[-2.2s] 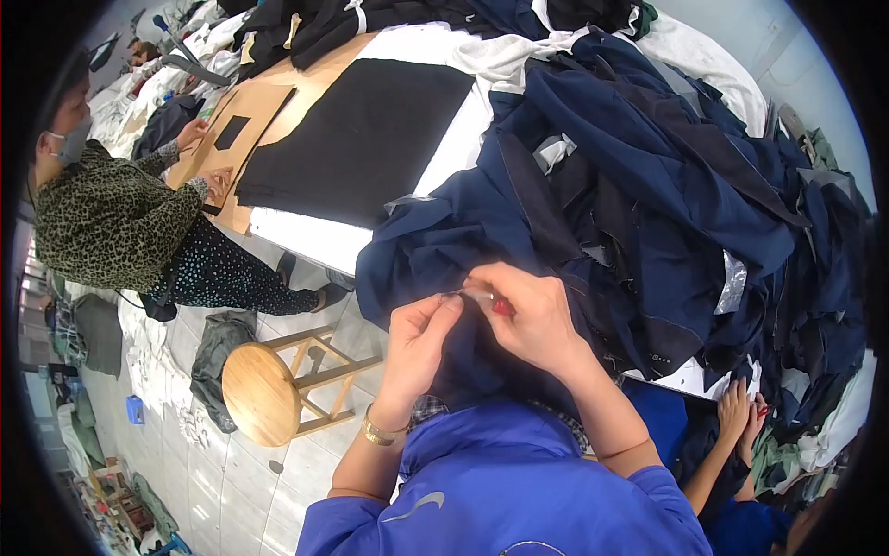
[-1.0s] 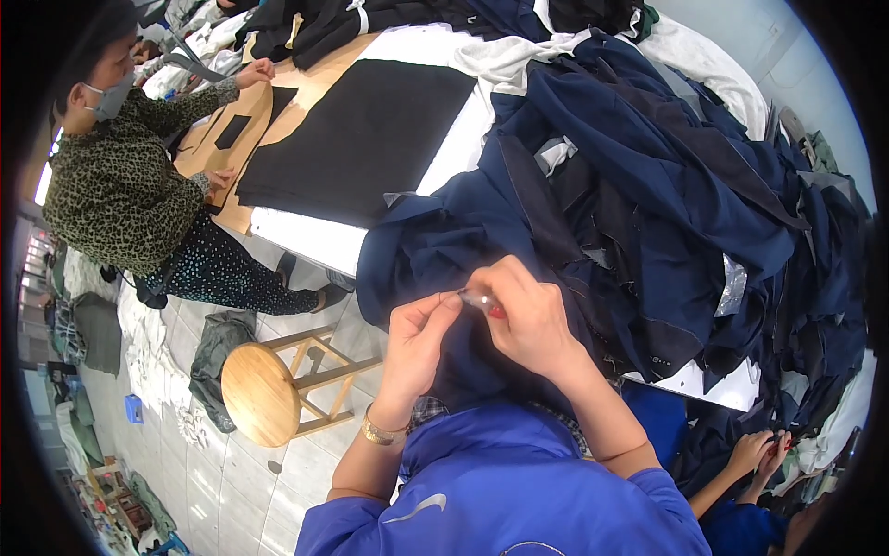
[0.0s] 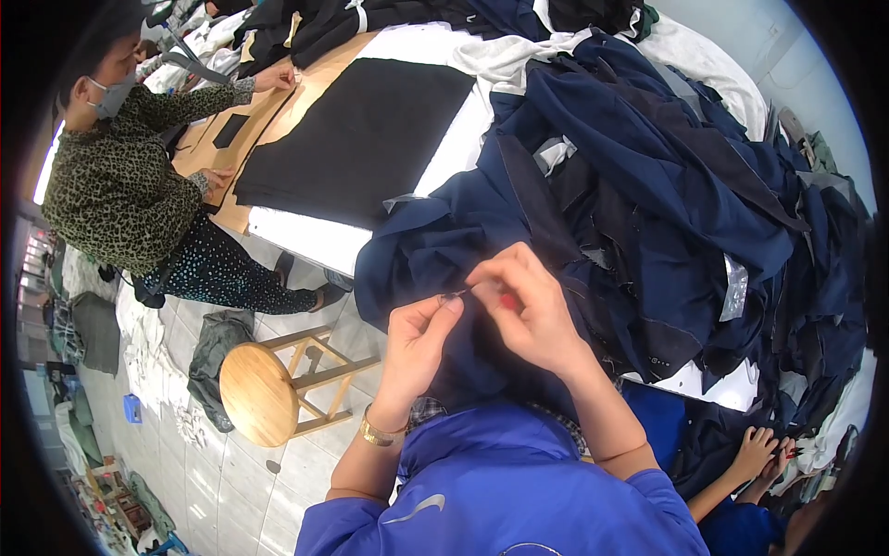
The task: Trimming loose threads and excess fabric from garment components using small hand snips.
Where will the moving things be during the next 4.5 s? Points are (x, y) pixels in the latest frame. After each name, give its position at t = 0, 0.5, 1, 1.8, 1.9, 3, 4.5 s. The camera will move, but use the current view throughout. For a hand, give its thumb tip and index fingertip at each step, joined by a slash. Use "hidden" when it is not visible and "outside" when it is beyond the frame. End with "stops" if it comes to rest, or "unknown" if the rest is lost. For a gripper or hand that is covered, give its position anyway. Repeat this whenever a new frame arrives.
red-handled thread snips: (504, 296) (529, 280) (517, 287) (496, 314) (489, 315) (516, 309) (486, 339)
navy garment: (444, 271) (445, 270) (445, 271) (446, 287) (446, 287) (454, 298) (450, 296)
left hand: (455, 305)/(470, 305) (452, 303)/(468, 302) (449, 302)/(466, 300) (454, 316)/(472, 315) (456, 317)/(472, 315) (436, 312)/(453, 306) (457, 330)/(464, 311)
right hand: (486, 293)/(482, 278) (500, 268)/(500, 263) (497, 283)/(499, 269) (488, 307)/(489, 291) (485, 310)/(485, 295) (530, 282)/(499, 323) (491, 312)/(468, 349)

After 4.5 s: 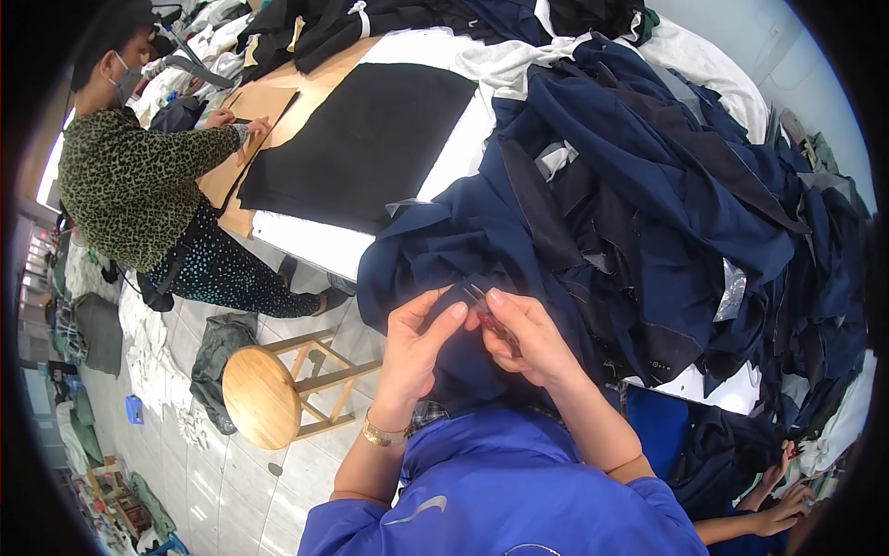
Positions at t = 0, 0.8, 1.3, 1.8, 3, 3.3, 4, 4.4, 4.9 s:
red-handled thread snips: (492, 318) (495, 324) (492, 319) (486, 321) (488, 324) (487, 321) (495, 310) (486, 331) (523, 312)
right hand: (497, 290)/(473, 329) (499, 291)/(476, 335) (500, 287)/(476, 332) (495, 292)/(472, 335) (490, 299)/(477, 338) (491, 295)/(477, 334) (501, 288)/(487, 326) (483, 320)/(476, 296) (489, 302)/(487, 293)

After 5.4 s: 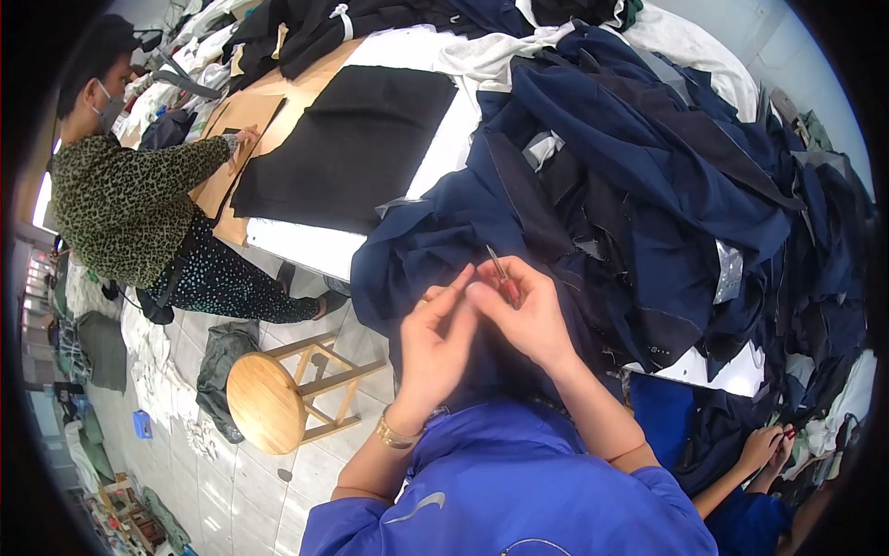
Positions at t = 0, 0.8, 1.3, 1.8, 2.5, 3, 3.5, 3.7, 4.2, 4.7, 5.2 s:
red-handled thread snips: (503, 277) (590, 287) (615, 297) (625, 274) (559, 294) (598, 272) (621, 259) (569, 279) (582, 265) (584, 259) (592, 294)
navy garment: (438, 264) (535, 302) (534, 305) (524, 303) (518, 301) (514, 303) (509, 302) (507, 305) (495, 295) (487, 294) (422, 265)
left hand: (478, 307)/(473, 269) (551, 272)/(549, 265) (538, 266)/(537, 266) (517, 255)/(535, 264) (516, 265)/(532, 267) (498, 251)/(524, 266) (486, 245)/(515, 261) (482, 244)/(512, 259) (473, 241)/(498, 256) (443, 231)/(468, 246) (141, 163)/(189, 135)
right hand: (477, 281)/(482, 278) (560, 290)/(578, 268) (586, 286)/(599, 261) (622, 286)/(603, 290) (549, 295)/(555, 303) (564, 275)/(560, 275) (589, 252)/(583, 257) (547, 265)/(552, 263) (554, 262)/(552, 259) (552, 253)/(554, 232) (560, 294)/(573, 270)

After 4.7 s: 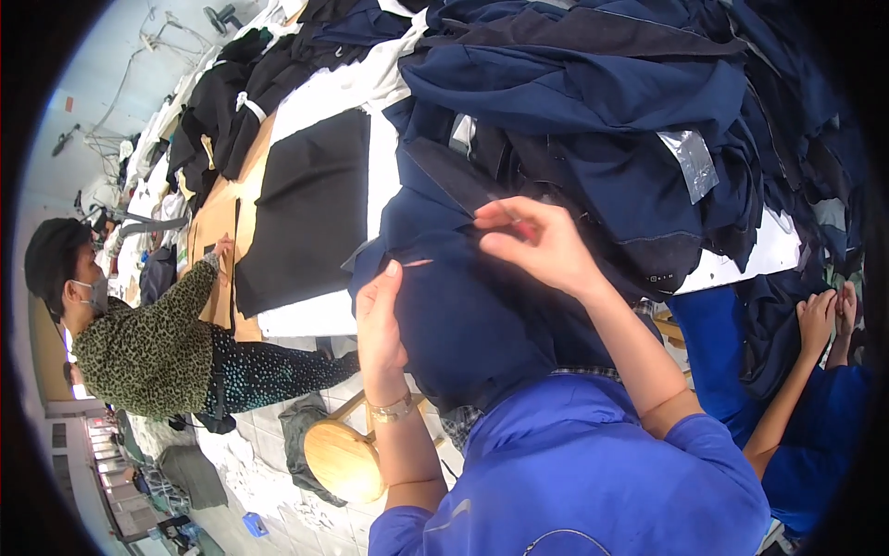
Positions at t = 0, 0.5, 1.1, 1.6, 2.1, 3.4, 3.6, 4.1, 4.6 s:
red-handled thread snips: (522, 228) (556, 253) (456, 95) (544, 235) (512, 193) (474, 267) (484, 255) (460, 237) (461, 219)
navy garment: (451, 299) (405, 293) (474, 286) (435, 272) (420, 267) (411, 287) (418, 283) stops
left hand: (387, 265)/(418, 266) (146, 316)/(173, 278) (445, 222)/(402, 178) (376, 220)/(349, 213) (542, 305)/(492, 256) (414, 306)/(406, 284) (420, 289)/(417, 277) (398, 253)/(397, 258) (390, 250)/(394, 260)
right hand: (486, 239)/(484, 217) (525, 267)/(529, 240) (424, 118)/(421, 111) (526, 241)/(532, 223) (486, 208)/(499, 215) (466, 286)/(460, 252) (473, 274)/(472, 245) (436, 252)/(435, 244) (445, 246)/(445, 247)

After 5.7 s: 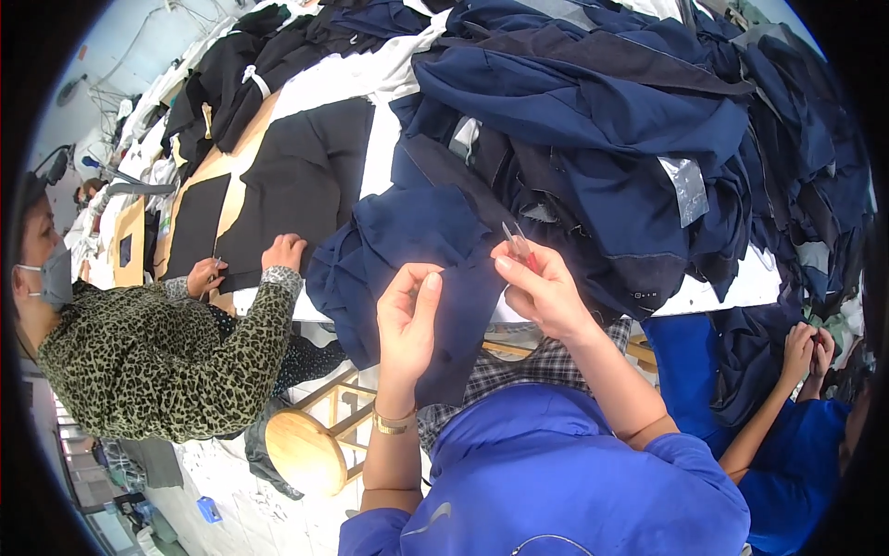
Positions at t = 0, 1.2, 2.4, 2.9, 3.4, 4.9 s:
red-handled thread snips: (518, 246) (484, 279) (493, 259) stops
navy garment: (424, 264) (404, 273) stops
left hand: (436, 275)/(445, 277) (429, 302)/(443, 289) (440, 300)/(447, 292) (435, 296)/(445, 291) (436, 298)/(445, 294) (454, 306)/(452, 292)
right hand: (500, 258)/(495, 267) (462, 288)/(448, 259) (474, 280)/(457, 243) stops

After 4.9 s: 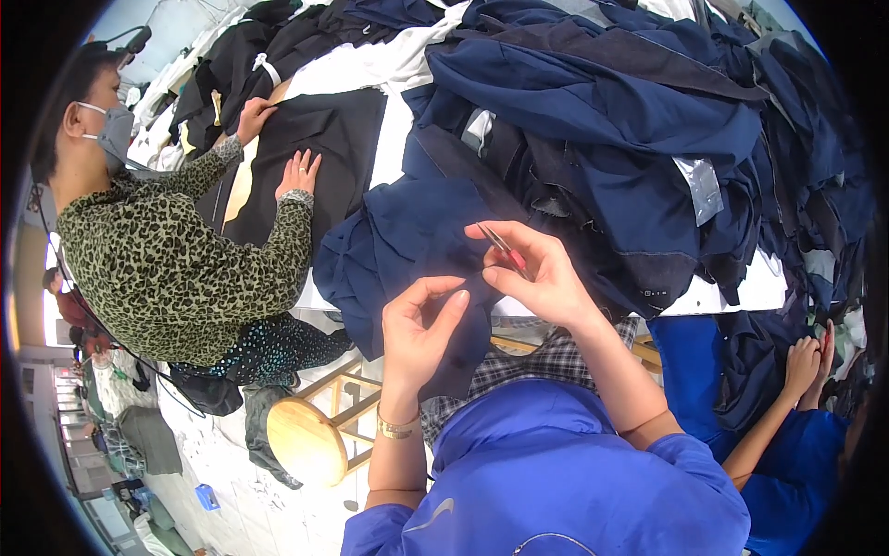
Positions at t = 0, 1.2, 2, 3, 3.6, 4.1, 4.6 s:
red-handled thread snips: (507, 250) (795, 344) (599, 252) (689, 342) (675, 349) (727, 319) (675, 223)
navy garment: (414, 261) (512, 297) (472, 310) (737, 72) (802, 127) stops
navy garment with grey lining: (601, 97) (601, 97) (601, 97) (601, 97) (663, 141) (559, 164) (477, 261)
left hand: (464, 298)/(462, 284) (443, 330)/(399, 235) (432, 331)/(398, 278) unknown
right hand: (487, 275)/(470, 233) (795, 342)/(807, 321) (569, 262)/(557, 230) (675, 342)/(678, 310) (653, 353)/(657, 318) (700, 311)/(702, 279) (650, 219)/(651, 191)

